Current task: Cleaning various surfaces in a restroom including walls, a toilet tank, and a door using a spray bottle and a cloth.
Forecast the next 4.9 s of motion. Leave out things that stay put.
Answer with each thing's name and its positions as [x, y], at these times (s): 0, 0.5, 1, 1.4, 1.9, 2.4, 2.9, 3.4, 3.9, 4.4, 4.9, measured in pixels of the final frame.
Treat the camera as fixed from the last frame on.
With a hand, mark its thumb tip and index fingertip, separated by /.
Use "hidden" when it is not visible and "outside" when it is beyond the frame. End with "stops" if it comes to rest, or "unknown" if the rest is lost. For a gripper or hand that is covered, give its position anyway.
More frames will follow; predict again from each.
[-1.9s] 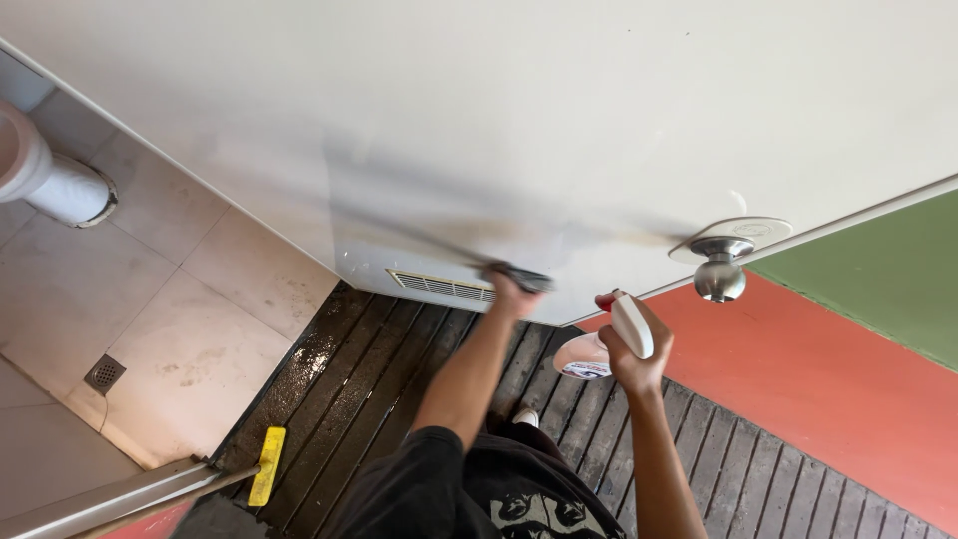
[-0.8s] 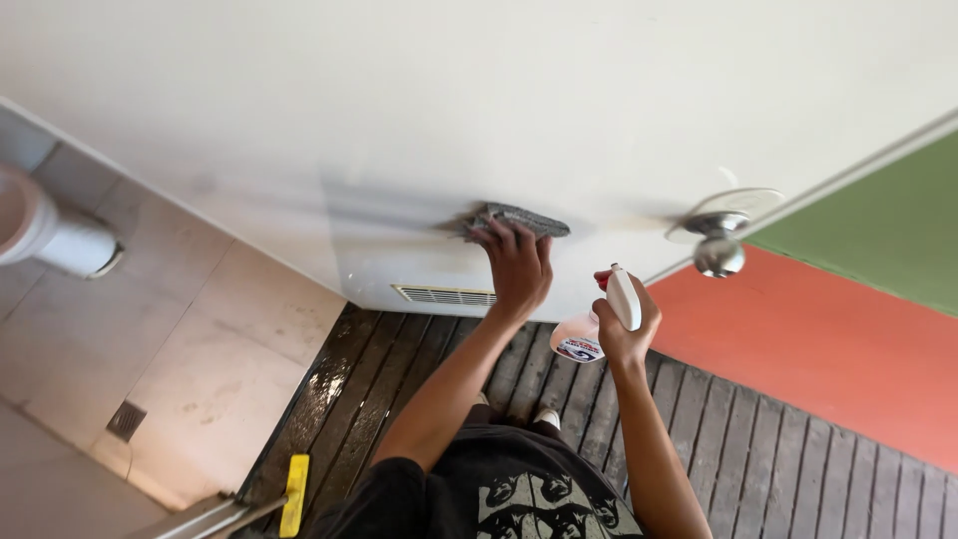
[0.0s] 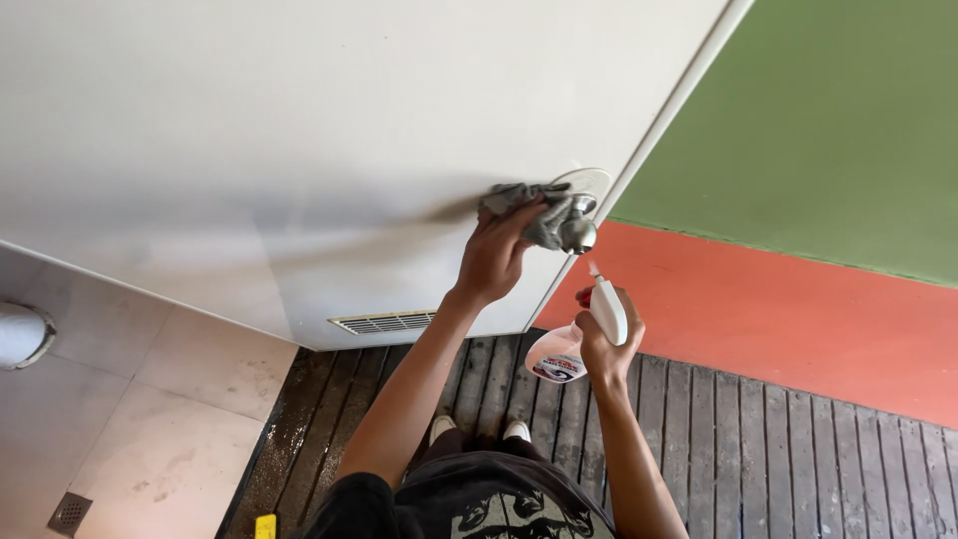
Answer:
grey cleaning cloth: [542, 211] [573, 206] [591, 244] [572, 238] [615, 182] [537, 217] [522, 246] [500, 202] [495, 185] [585, 235] [543, 257]
spray bottle with white and red trigger head: [578, 338] [617, 339] [618, 338] [598, 334] [577, 301] [587, 296] [634, 285] [611, 295] [590, 292] [637, 301] [653, 294]
left hand: [532, 234]/[543, 205] [609, 226]/[612, 207] [551, 235]/[585, 225] [559, 208]/[579, 214] [610, 191]/[627, 162] [528, 224]/[529, 211] [532, 239]/[516, 234] [538, 214]/[538, 202] [537, 204]/[537, 187] [583, 231]/[583, 219] [546, 259]/[552, 250]
right hand: [586, 315]/[588, 288] [619, 316]/[618, 286] [624, 322]/[622, 293] [605, 317]/[607, 289] [583, 285]/[595, 254] [593, 278]/[592, 248] [634, 268]/[624, 240] [613, 277]/[605, 248] [594, 274]/[589, 243] [639, 271]/[638, 239] [654, 277]/[647, 250]

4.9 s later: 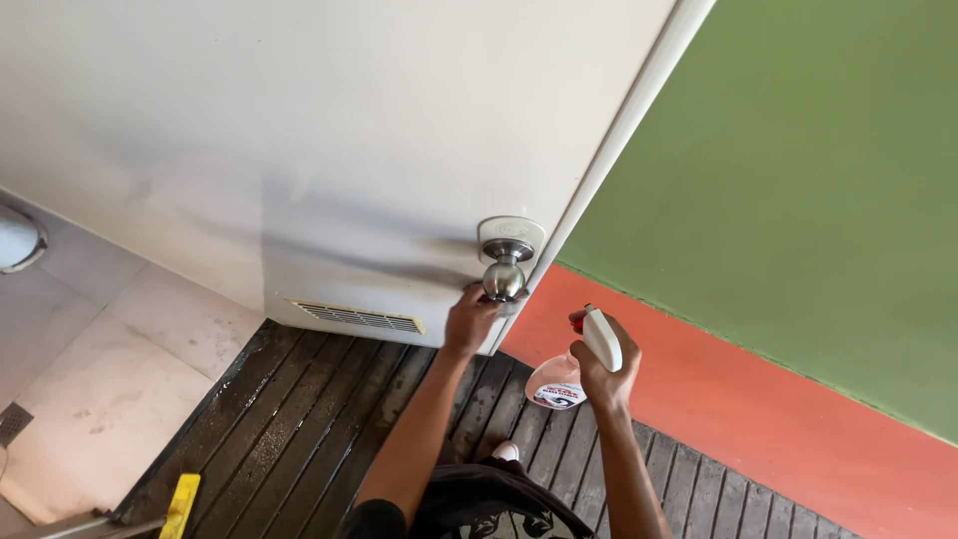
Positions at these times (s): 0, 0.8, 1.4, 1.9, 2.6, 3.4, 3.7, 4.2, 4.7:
grey cleaning cloth: [497, 301] [450, 297] [447, 307] [418, 310] [469, 292] [362, 180] [350, 194] outside [413, 189]
spray bottle with white and red trigger head: [575, 365] [521, 376] [474, 379] [485, 381] [486, 366] [457, 313] [467, 276] [478, 264] [489, 268]
left hand: [501, 304]/[507, 296] [454, 314]/[462, 307] [446, 310]/[447, 301] [412, 299]/[415, 294] [471, 320]/[496, 293] [397, 217]/[395, 182] [387, 230]/[379, 194] [402, 53]/outside [440, 222]/[456, 194]
right hand: [580, 349]/[579, 320] [528, 359]/[531, 330] [473, 365]/[472, 336] [484, 364]/[483, 335] [490, 352]/[492, 322] [471, 295]/[481, 245] [488, 247]/[503, 197] [493, 241]/[494, 191] [493, 248]/[489, 196]

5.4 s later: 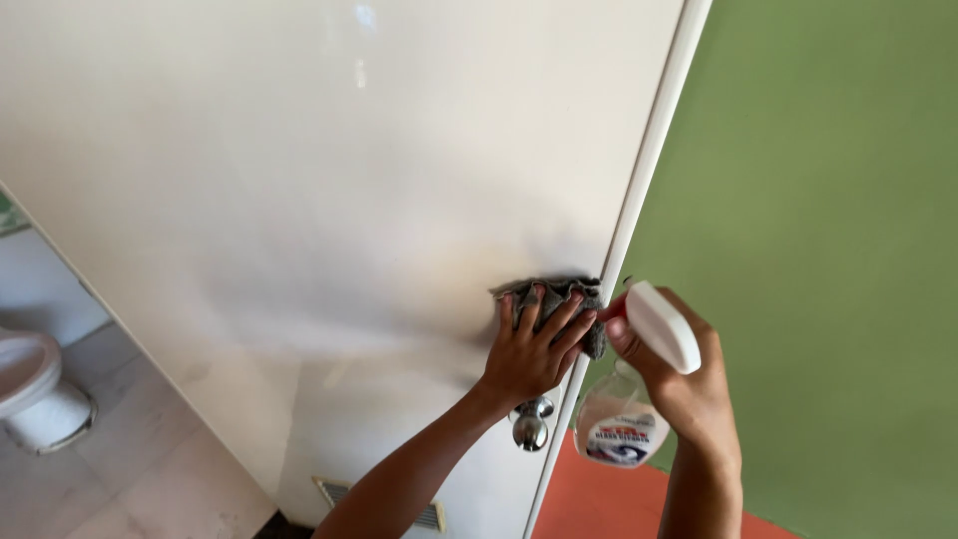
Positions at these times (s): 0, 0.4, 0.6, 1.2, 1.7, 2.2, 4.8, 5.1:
grey cleaning cloth: [551, 310] [456, 137] [386, 10] [421, 174] [441, 269] hidden hidden [235, 211]
spray bottle with white and red trigger head: [629, 391] [624, 375] [641, 376] [631, 386] [632, 405] [637, 422] [408, 389] [388, 404]
left hand: [586, 345]/[596, 307] outside [462, 38]/[425, 13] unknown
right hand: [611, 323]/[615, 313] [632, 341]/[627, 283] [650, 340]/[650, 283] [640, 355]/[634, 304] [646, 378]/[633, 328] [644, 407]/[636, 349] [421, 372]/[436, 324] [399, 381]/[411, 335]

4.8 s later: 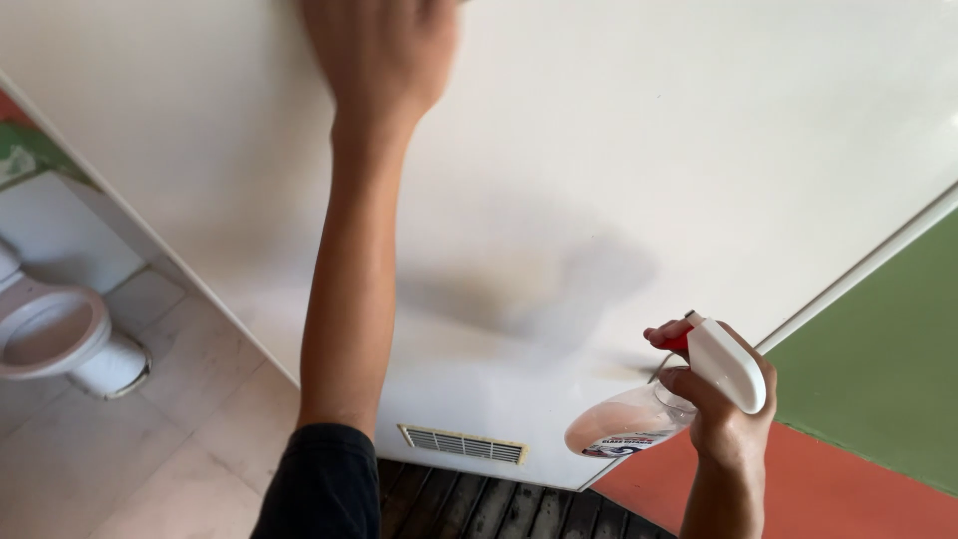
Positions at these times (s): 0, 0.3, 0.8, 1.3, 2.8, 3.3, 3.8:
grey cleaning cloth: hidden [414, 193] [404, 245] [445, 45] [116, 6] [360, 250] outside
spray bottle with white and red trigger head: [659, 400] [619, 409] [599, 326] [591, 374] [548, 281] [463, 351] [490, 358]
right hand: [673, 382]/[680, 327] [628, 384]/[633, 333] [607, 299]/[613, 258] [595, 345]/[591, 289] [541, 216]/[555, 153] [451, 301]/[436, 236] [487, 311]/[485, 245]

